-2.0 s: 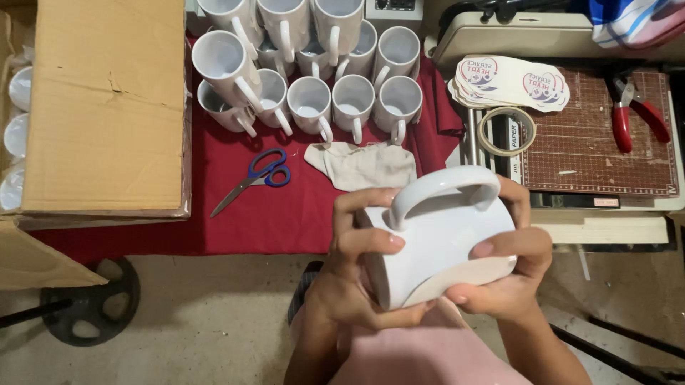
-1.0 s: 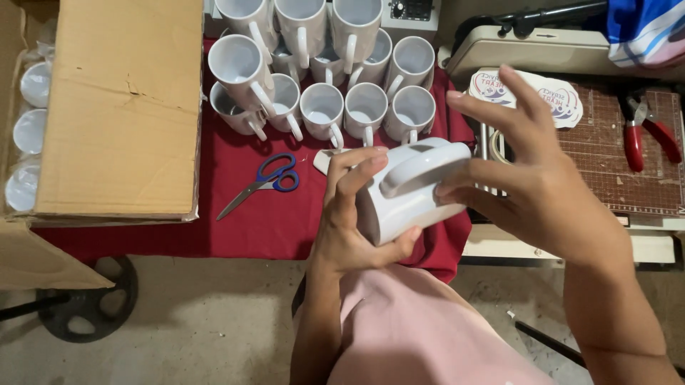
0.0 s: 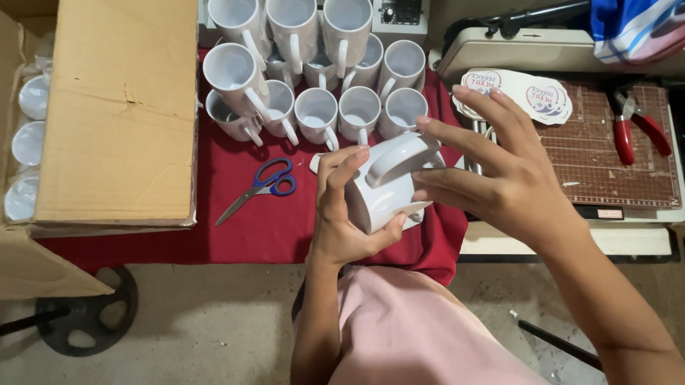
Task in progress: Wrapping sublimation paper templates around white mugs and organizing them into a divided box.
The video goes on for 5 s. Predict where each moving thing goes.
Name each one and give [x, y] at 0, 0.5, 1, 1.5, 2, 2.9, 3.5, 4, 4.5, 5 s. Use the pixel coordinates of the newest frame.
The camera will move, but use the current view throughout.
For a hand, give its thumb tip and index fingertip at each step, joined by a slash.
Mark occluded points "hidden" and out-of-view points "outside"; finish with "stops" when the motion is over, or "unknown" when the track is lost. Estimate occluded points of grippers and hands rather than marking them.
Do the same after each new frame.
white mug with paper template: [394, 186] [396, 185] [398, 181] [392, 184] [392, 188] [392, 196] [406, 212] [397, 206] [393, 206] [386, 209]
small piece of tape: hidden hidden hidden hidden hidden hidden [491, 193] [431, 217] [423, 206] [407, 207]
left hand: [401, 216]/[362, 153] [404, 214]/[364, 157] [404, 213]/[368, 162] [407, 216]/[371, 171] [404, 222]/[369, 176] [408, 233]/[361, 184] [403, 251]/[355, 179] [403, 238]/[350, 171] stops
right hand: [424, 196]/[425, 173] [422, 190]/[429, 173] [427, 192]/[433, 177] [430, 199]/[441, 184] [430, 206]/[445, 188] [430, 222]/[425, 201] [505, 197]/[521, 184] [442, 220]/[453, 219] [428, 207]/[437, 206] [422, 223]/[415, 199]

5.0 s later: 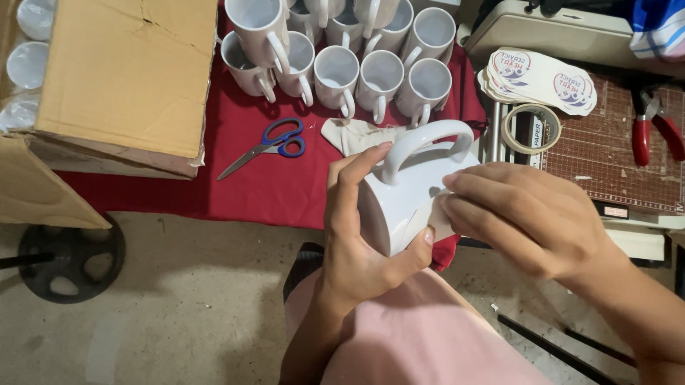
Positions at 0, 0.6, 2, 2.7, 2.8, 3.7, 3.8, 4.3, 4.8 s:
white mug with paper template: [417, 196] [417, 197] [563, 227] outside outside outside outside stops
left hand: [426, 230]/[380, 154] [422, 236]/[374, 160] [600, 269]/[599, 178] outside outside outside outside outside outside
right hand: [453, 214]/[453, 188] [460, 217]/[450, 202] [665, 265]/[675, 252] outside outside outside outside outside outside

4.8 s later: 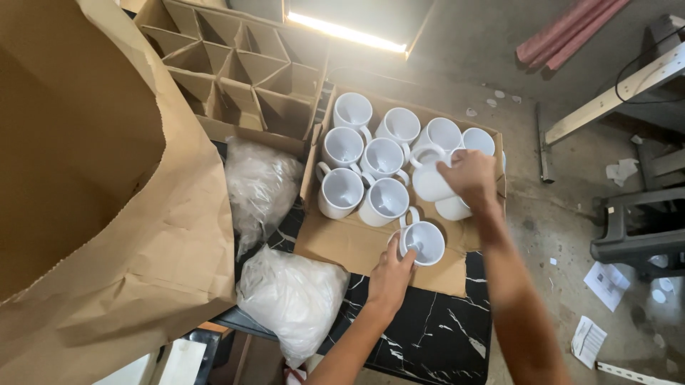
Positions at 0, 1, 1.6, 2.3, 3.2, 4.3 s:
white mug with paper template: [421, 244] [420, 242] [412, 225] [415, 218] [423, 213] [423, 213]
white mug with paper template: [436, 176] [417, 178] [417, 178] [417, 178] [411, 178] hidden
left hand: [413, 268]/[412, 250] [413, 267]/[411, 255] [412, 253]/[411, 237] [374, 293]/[372, 270] outside outside
right hand: [437, 163]/[452, 168] [428, 187]/[444, 176] [416, 252]/[414, 199] [430, 244]/[414, 192] [402, 179]/[438, 160] outside

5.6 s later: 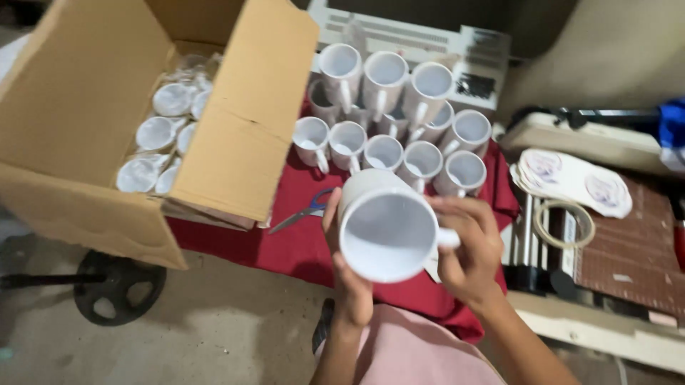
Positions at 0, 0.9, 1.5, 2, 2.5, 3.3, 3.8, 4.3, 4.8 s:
white mug with paper template: [385, 222] [474, 270] [657, 309] outside hidden outside outside outside outside
left hand: [340, 247]/[336, 197] [410, 278]/[436, 260] [509, 291]/[540, 276] outside outside outside outside/[670, 368] outside outside
right hand: [441, 230]/[437, 218] [491, 320]/[524, 290] [641, 364]/outside outside outside outside outside outside outside

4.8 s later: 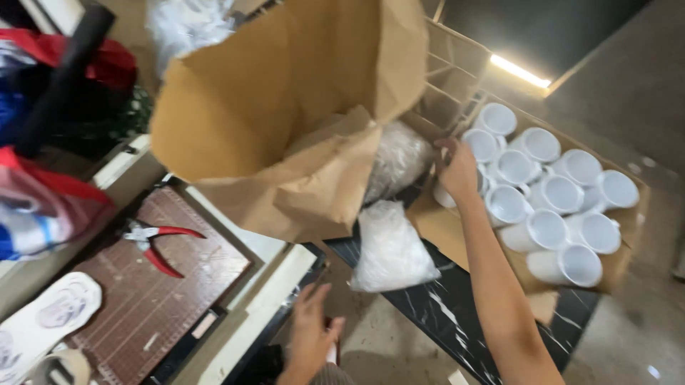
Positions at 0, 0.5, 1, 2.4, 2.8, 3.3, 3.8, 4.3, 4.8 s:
divided cardboard box: [449, 80] [449, 80] [449, 80] [417, 88] [423, 79] [411, 89] [409, 94] [435, 118] [430, 124]
white plastic bag bundle: [391, 251] [388, 241] [368, 232] [380, 234] stops
clear plastic bag bundle: [398, 160] [406, 168] [376, 136] [352, 106] stops
large brown paper bag: [289, 118] [289, 118] [240, 136] [244, 143] stops
left hand: [340, 319]/[325, 282] [375, 269]/[359, 241] [353, 258]/[351, 239] [340, 306]/[320, 278] [341, 328]/[332, 304] [334, 334]/[325, 312] [330, 344]/[322, 322] [332, 356]/[323, 332] [342, 359]/[333, 331]
right hand: [438, 157]/[438, 144] [385, 193]/[403, 152] [363, 158]/[358, 153] [417, 157]/[420, 159] [379, 124]/[388, 127] [370, 134]/[376, 125] [409, 155]/[412, 148] [383, 166]/[387, 161] [377, 175]/[385, 170]

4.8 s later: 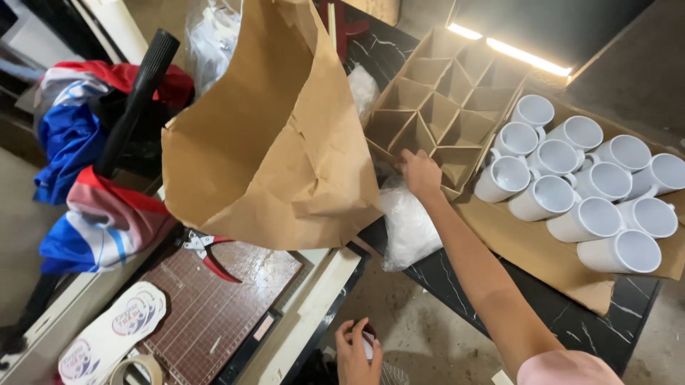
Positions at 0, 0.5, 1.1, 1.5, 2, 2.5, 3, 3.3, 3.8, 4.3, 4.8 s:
divided cardboard box: [447, 109] [433, 115] [425, 116] [429, 121] [438, 120] [272, 264] hidden hidden hidden hidden hidden
left hand: [374, 344]/[363, 318] [352, 352]/[340, 332] [324, 361]/[311, 348] [313, 370]/[301, 359] [298, 382]/[284, 371] outside outside outside outside outside outside
right hand: [397, 164]/[405, 159] [398, 177]/[407, 154] [410, 182]/[407, 174] [405, 170]/[421, 142] [421, 164]/[446, 138] [242, 362]/[243, 344] outside outside outside outside outside

